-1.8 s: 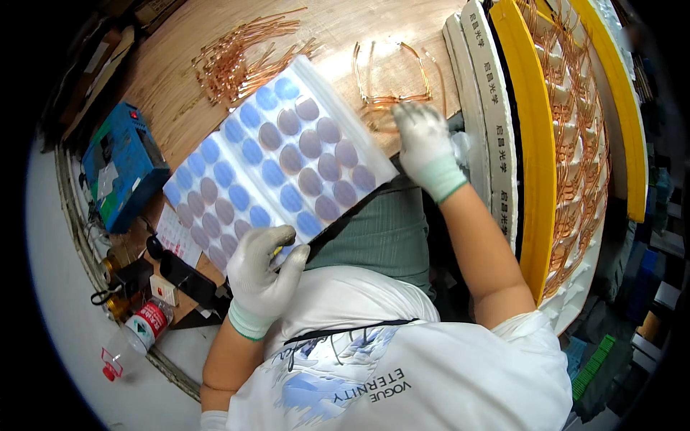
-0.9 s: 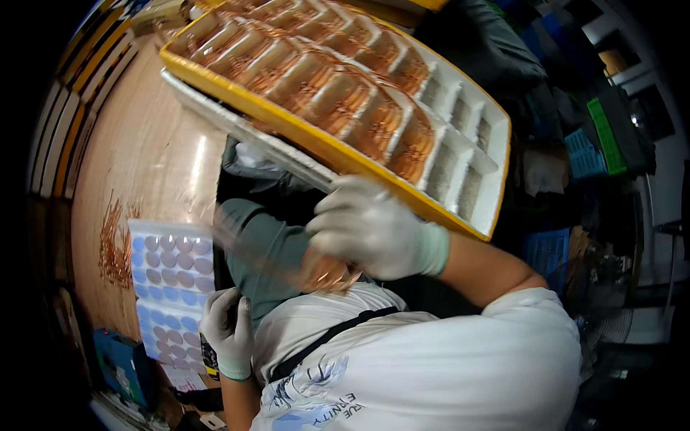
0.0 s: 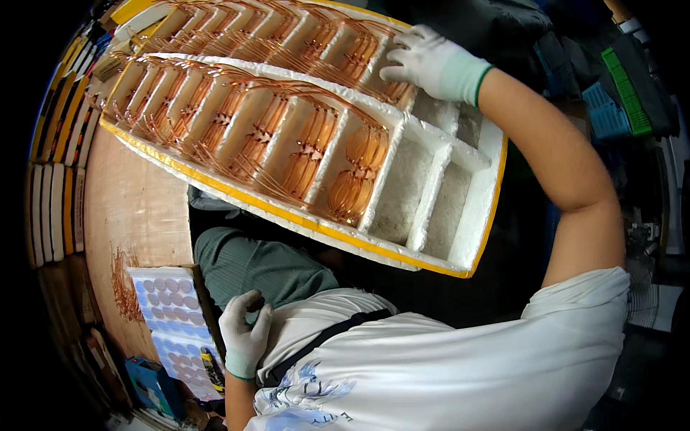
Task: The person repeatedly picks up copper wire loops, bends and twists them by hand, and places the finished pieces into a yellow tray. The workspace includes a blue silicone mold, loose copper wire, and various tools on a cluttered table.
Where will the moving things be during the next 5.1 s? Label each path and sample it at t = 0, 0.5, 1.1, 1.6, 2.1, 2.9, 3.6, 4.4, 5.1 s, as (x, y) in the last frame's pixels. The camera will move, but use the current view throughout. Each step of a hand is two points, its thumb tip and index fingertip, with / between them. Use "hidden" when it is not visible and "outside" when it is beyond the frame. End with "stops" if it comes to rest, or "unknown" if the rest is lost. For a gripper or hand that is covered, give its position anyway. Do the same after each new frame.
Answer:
stack of copper-colored eyeglasses: (397, 81) (403, 82) (407, 67) (407, 67) hidden hidden hidden hidden hidden
copper-colored eyeglass frame: hidden hidden hidden hidden hidden (130, 339) (178, 399) (183, 412) (162, 340)
left hand: (265, 309)/(257, 296) (249, 312)/(243, 302) (219, 324)/(217, 313) (201, 339)/(197, 330) (187, 337)/(183, 329) (127, 329)/(130, 328) (200, 393)/(189, 384) (197, 401)/(189, 393) (157, 333)/(155, 321)
right hand: (419, 73)/(386, 72) (425, 79)/(394, 68) (421, 67)/(429, 43) (363, 52)/(407, 25) (267, 73)/(281, 19) (183, 355)/(179, 352) (188, 385)/(177, 386) (194, 394)/(190, 390) (169, 333)/(167, 327)

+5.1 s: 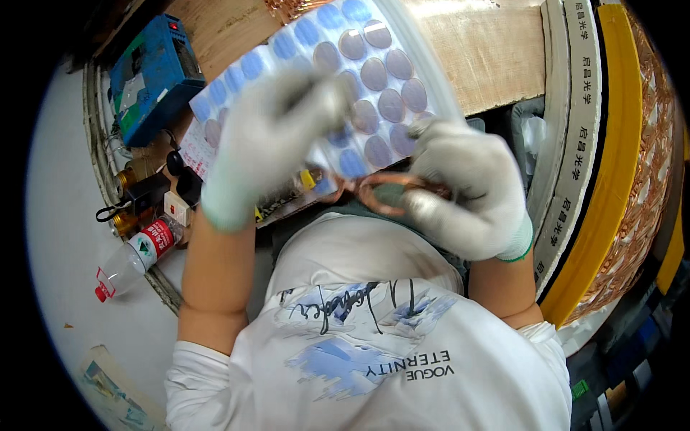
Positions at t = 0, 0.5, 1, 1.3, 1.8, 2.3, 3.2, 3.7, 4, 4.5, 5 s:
copper-colored eyeglass frame: (397, 192) (468, 142) (305, 239) (302, 231) (329, 198) (488, 71) stops
copper-colored eyeglass frame: hidden hidden hidden hidden hidden hidden (218, 184) (301, 270) (306, 280) (319, 283) (389, 193)
left hand: (341, 114)/(345, 86) (337, 88)/(338, 76) (278, 260)/(288, 230) (278, 248)/(286, 226) (321, 222)/(309, 207) outside/(278, 5) (222, 217)/(227, 194) (292, 294)/(298, 271) (304, 296)/(305, 277) (309, 296)/(307, 279) (355, 218)/(361, 195)
right hand: (419, 204)/(422, 188) (451, 169)/(462, 82) (318, 251)/(308, 237) (317, 252)/(312, 233) (335, 222)/(329, 209) (486, 73)/(487, 61) (295, 184)/(289, 166) (307, 284)/(310, 247) (302, 311)/(313, 269) (325, 294)/(334, 273) (393, 212)/(409, 149)

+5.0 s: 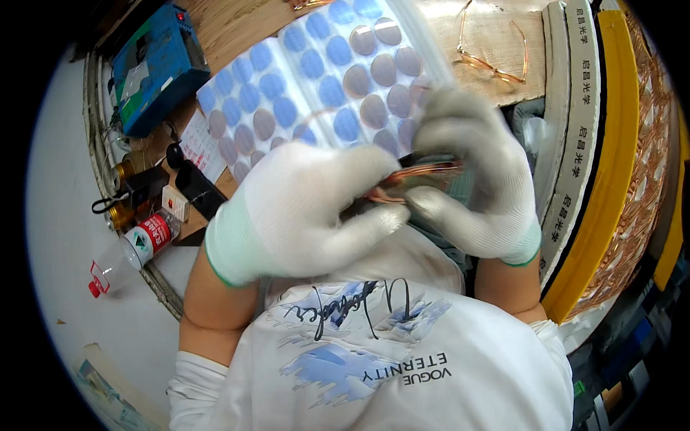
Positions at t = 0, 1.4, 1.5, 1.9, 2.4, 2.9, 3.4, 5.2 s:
copper-colored eyeglass frame: (408, 181) (301, 281) (306, 298) (274, 286) (282, 281) (276, 260) (340, 182) (492, 64)
left hand: (372, 207)/(377, 185) (217, 196)/(222, 166) (218, 207)/(224, 176) (236, 269)/(242, 242) (264, 294)/(269, 274) (267, 277)/(272, 262) (346, 203)/(343, 180) outside
right hand: (413, 199)/(430, 138) (296, 262)/(306, 241) (302, 270)/(309, 247) (301, 291)/(299, 271) (308, 295)/(305, 280) (305, 283)/(297, 264) (376, 199)/(357, 178) (271, 145)/(265, 121)

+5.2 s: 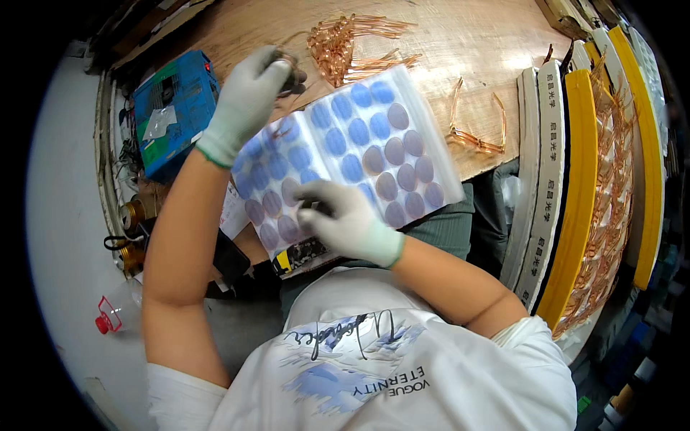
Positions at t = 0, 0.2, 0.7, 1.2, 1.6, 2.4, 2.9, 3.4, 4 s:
copper-colored eyeglass frame: (287, 81) (255, 131) (327, 281) (324, 308) (326, 288) (468, 205) (330, 231) (345, 282) (382, 291)
left hand: (284, 65)/(293, 67) (254, 119)/(262, 85) (326, 301)/(328, 282) (316, 322)/(321, 303) (326, 306)/(325, 294) (396, 118)/(382, 106) (295, 228)/(293, 206) (323, 283)/(328, 272) (373, 305)/(373, 291)
right hand: (304, 213)/(297, 191) (368, 198)/(363, 177) (342, 299)/(338, 286) (339, 319)/(336, 307) (342, 300)/(342, 287) (461, 227)/(482, 172) (371, 263)/(362, 220) (369, 307)/(362, 295) (392, 304)/(386, 290)

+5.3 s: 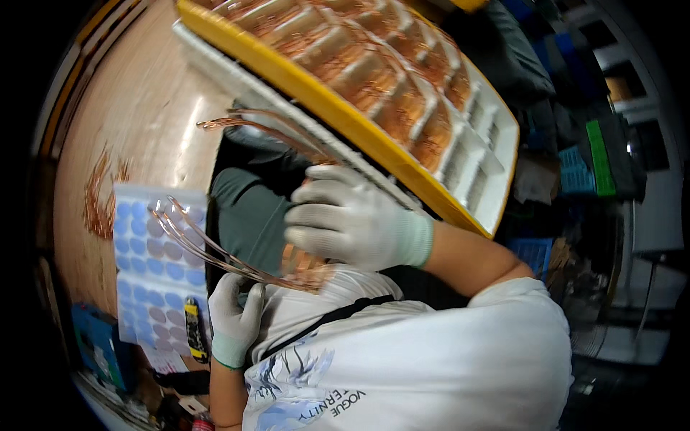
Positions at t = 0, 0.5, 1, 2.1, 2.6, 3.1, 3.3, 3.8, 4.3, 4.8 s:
copper-colored eyeglass frame: (305, 259) (467, 189) (450, 190) hidden hidden hidden hidden hidden hidden hidden
copper-colored eyeglass frame: (305, 259) (477, 190) (462, 190) hidden hidden hidden hidden hidden hidden hidden
copper-colored eyeglass frame: (305, 259) (469, 189) (452, 190) hidden hidden hidden hidden hidden hidden hidden
copper-colored eyeglass frame: hidden hidden hidden hidden hidden (98, 273) (98, 289) (137, 367) (167, 392) (173, 379)
left hand: (257, 289)/(253, 279) (309, 273)/(305, 262) (302, 271)/(298, 260) (228, 314)/(221, 301) (103, 204)/(97, 231) (98, 253)/(101, 271) (92, 270)/(98, 279) (163, 367)/(158, 354) (193, 385)/(194, 373) (198, 371)/(196, 368)
right hand: (320, 244)/(302, 231) (476, 184)/(467, 178) (468, 181)/(454, 176) (260, 262)/(245, 244) (151, 209)/(146, 203) (171, 318)/(163, 308) (170, 317)/(161, 309) (197, 352)/(181, 352) (182, 369)/(180, 364) (194, 362)/(195, 357)

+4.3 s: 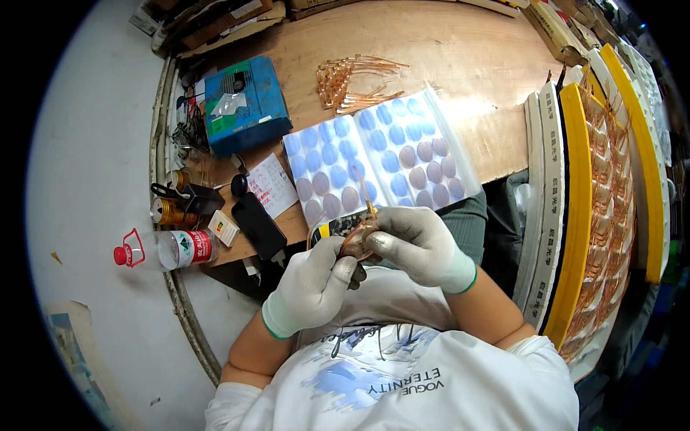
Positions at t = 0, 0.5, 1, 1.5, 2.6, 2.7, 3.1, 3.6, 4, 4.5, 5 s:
copper-colored eyeglass frame: (358, 239) (366, 242) (418, 197) (486, 176) (419, 255) (420, 253) (421, 219) (486, 151) stops
copper-colored eyeglass frame: hidden hidden hidden hidden hidden hidden hidden hidden (291, 62) (320, 235) (355, 248)
left hand: (349, 259)/(355, 253) (360, 256)/(360, 252) (407, 222)/(404, 215) (405, 163)/(391, 153) (404, 268)/(412, 251) (409, 270)/(412, 254) (408, 233)/(409, 219) (317, 91)/(309, 102) (309, 70)/(299, 68) (316, 239)/(318, 224) (354, 263)/(360, 254)
right hand: (370, 242)/(362, 234) (380, 252)/(376, 248) (426, 217)/(424, 204) (490, 194)/(485, 168) (424, 267)/(413, 255) (427, 264)/(417, 253) (427, 233)/(421, 221) (485, 155)/(486, 145) (327, 196)/(326, 185) (362, 244)/(346, 214) (368, 248)/(360, 249)

